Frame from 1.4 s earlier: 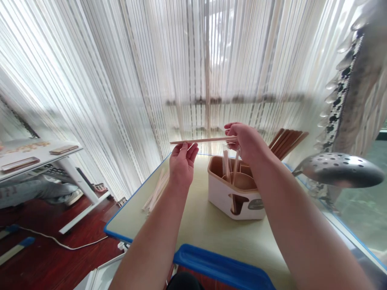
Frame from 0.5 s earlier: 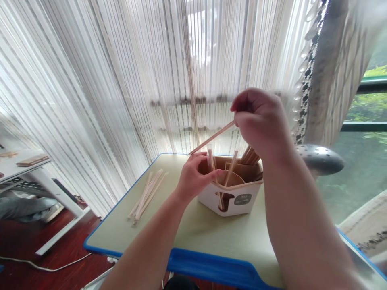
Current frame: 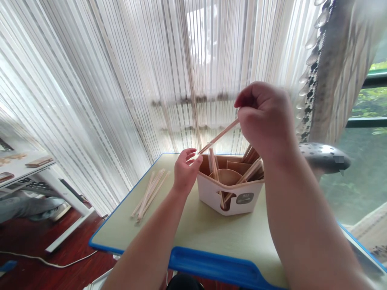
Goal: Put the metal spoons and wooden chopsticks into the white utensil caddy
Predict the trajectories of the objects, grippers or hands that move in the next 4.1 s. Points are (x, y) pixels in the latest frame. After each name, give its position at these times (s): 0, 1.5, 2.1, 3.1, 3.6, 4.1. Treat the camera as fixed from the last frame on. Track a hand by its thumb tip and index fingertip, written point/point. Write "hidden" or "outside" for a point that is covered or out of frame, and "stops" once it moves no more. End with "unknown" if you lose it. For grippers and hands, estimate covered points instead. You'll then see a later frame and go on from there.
light wooden chopstick pair: (216, 139) (212, 168) (214, 175) (215, 178) (212, 176) (213, 175)
light wooden chopstick pair: (243, 179) (244, 179) (240, 176) (216, 177) (214, 166) (215, 175)
left hand: (201, 156)/(196, 151) (209, 164)/(217, 155) (214, 164)/(213, 161) (215, 163)/(215, 162) (212, 162)/(215, 158) (211, 162)/(213, 159)
right hand: (245, 109)/(236, 109) (253, 163)/(235, 153) (255, 157)/(239, 148) (209, 147)/(204, 131) (208, 128)/(201, 125) (207, 146)/(204, 140)

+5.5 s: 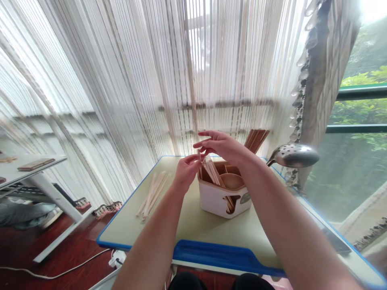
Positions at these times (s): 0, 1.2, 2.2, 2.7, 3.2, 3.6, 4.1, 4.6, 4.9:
light wooden chopstick pair: hidden hidden hidden (144, 201) (150, 189) (139, 188) (174, 126) (197, 155) (197, 162)
left hand: (204, 159)/(206, 155) (202, 157)/(200, 157) (131, 185)/(134, 185) (139, 190)/(142, 191) unknown
right hand: (203, 144)/(197, 136) (200, 148)/(195, 145) (142, 216)/(137, 203) (151, 216)/(153, 213) (168, 200)/(165, 201) (159, 204)/(155, 199) (210, 139)/(197, 134) (209, 141)/(205, 142) (214, 144)/(211, 147)

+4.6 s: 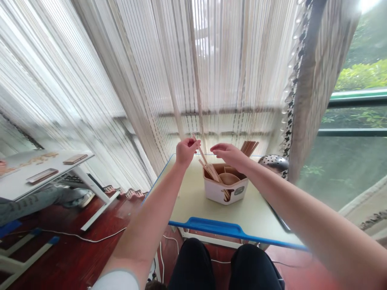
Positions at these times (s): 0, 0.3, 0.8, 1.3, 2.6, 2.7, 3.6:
light wooden chopstick pair: (204, 160) (204, 164) (209, 170) (211, 172) hidden hidden hidden
light wooden chopstick pair: hidden hidden hidden hidden (182, 187) (185, 185) (225, 178)
left hand: (200, 140)/(198, 143) (203, 151)/(201, 151) (203, 153)/(203, 151) (206, 156)/(207, 155) (162, 186)/(163, 183) (160, 186)/(162, 182) (221, 155)/(219, 154)
right hand: (213, 151)/(210, 151) (216, 154)/(215, 155) (224, 159)/(221, 160) (225, 166)/(222, 167) (192, 198)/(189, 198) (194, 199)/(192, 200) (233, 207)/(229, 205)

